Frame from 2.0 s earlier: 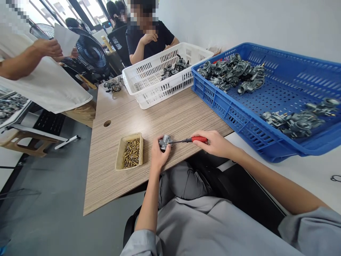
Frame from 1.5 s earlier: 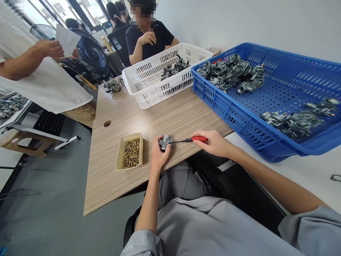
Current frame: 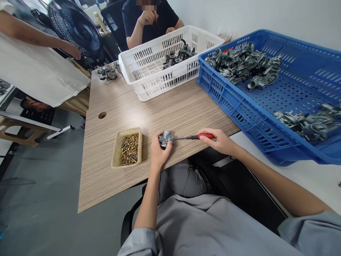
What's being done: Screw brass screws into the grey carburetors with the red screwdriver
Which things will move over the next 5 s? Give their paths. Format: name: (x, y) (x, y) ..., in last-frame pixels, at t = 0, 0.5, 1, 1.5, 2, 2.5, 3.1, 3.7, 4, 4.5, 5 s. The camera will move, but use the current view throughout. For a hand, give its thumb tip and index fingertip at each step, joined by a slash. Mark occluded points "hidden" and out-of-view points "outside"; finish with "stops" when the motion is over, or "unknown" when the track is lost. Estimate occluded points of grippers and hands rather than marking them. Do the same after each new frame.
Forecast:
red-handled screwdriver: (197, 137) (195, 138) (195, 139) (195, 142) (194, 141) (193, 143) stops
right hand: (200, 136)/(197, 138) (199, 141)/(195, 138) (200, 143)/(201, 139) (201, 146)/(199, 140) (199, 144)/(202, 142) (199, 146)/(198, 141) (199, 146)/(200, 143) (198, 150)/(196, 145) (197, 150)/(196, 144) (198, 147)/(200, 145) (199, 147)/(200, 144)

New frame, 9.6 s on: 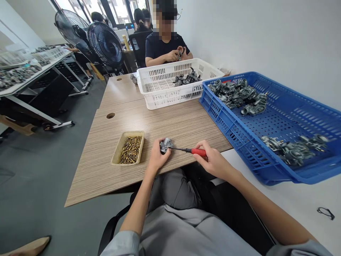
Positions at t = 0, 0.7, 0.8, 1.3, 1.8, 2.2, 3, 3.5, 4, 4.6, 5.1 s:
right hand: (195, 155)/(197, 151) (195, 155)/(196, 152) (194, 155)/(196, 153) (190, 159)/(187, 157) (192, 152)/(191, 150) (194, 152)/(196, 152) (195, 151)/(196, 148) (194, 154)/(193, 150) (194, 149)/(194, 149) (194, 150)/(194, 151) (193, 152)/(191, 148)

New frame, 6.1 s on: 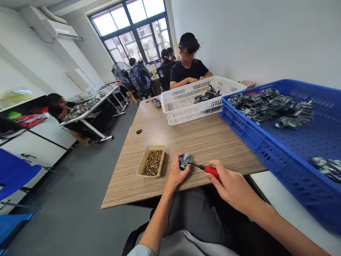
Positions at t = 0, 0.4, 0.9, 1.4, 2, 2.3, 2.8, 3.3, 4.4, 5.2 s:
red-handled screwdriver: (204, 168) (209, 163) (211, 163) (207, 166) (222, 150) (217, 157) (216, 158) stops
left hand: (189, 164)/(185, 155) (189, 163)/(186, 155) (189, 163)/(185, 155) (190, 163)/(186, 155) (188, 161)/(182, 153) (186, 159)/(180, 154) (182, 157)/(181, 156) (184, 159)/(182, 156) stops
right hand: (212, 171)/(209, 167) (214, 167)/(212, 162) (214, 166)/(216, 165) (212, 169)/(211, 165) (228, 148)/(226, 151) (223, 153)/(220, 156) (221, 156)/(217, 157) (221, 154)/(219, 160) (222, 153)/(223, 162) (221, 154)/(222, 163)

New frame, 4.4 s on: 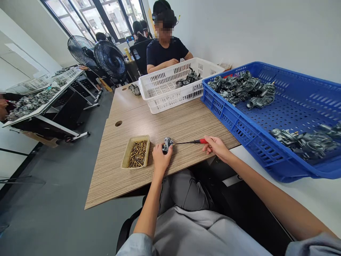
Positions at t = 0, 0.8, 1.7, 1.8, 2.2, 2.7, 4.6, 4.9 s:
left hand: (170, 146)/(167, 144) (171, 147)/(168, 143) (170, 147)/(167, 144) (170, 147)/(167, 144) (170, 146)/(166, 144) (168, 145)/(166, 144) (176, 153)/(176, 151) (175, 153)/(176, 151)
right hand: (204, 136)/(205, 144) (203, 137)/(204, 145) (201, 140)/(205, 143) (201, 142)/(203, 142) (200, 142)/(203, 144) (202, 139)/(201, 136) unknown

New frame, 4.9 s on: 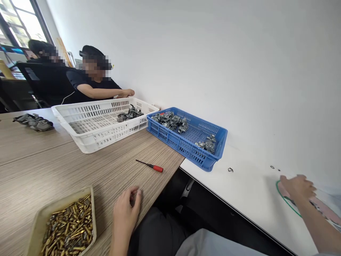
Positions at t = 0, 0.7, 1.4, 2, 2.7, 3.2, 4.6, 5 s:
grey carburetor: hidden hidden (167, 124) (163, 118) (130, 190) (131, 190) (133, 188) (133, 188)
left hand: (140, 191)/(138, 190) (139, 191)/(139, 193) (140, 190)/(139, 190) (138, 193)/(139, 192) (135, 193)/(124, 184) (129, 191)/(125, 186) stops
right hand: (276, 167)/(287, 159) (164, 125)/(165, 122) (163, 127)/(164, 125) (161, 120)/(161, 116) (126, 188)/(130, 181) (155, 173)/(152, 167) (158, 173)/(154, 170) (157, 173)/(154, 170)

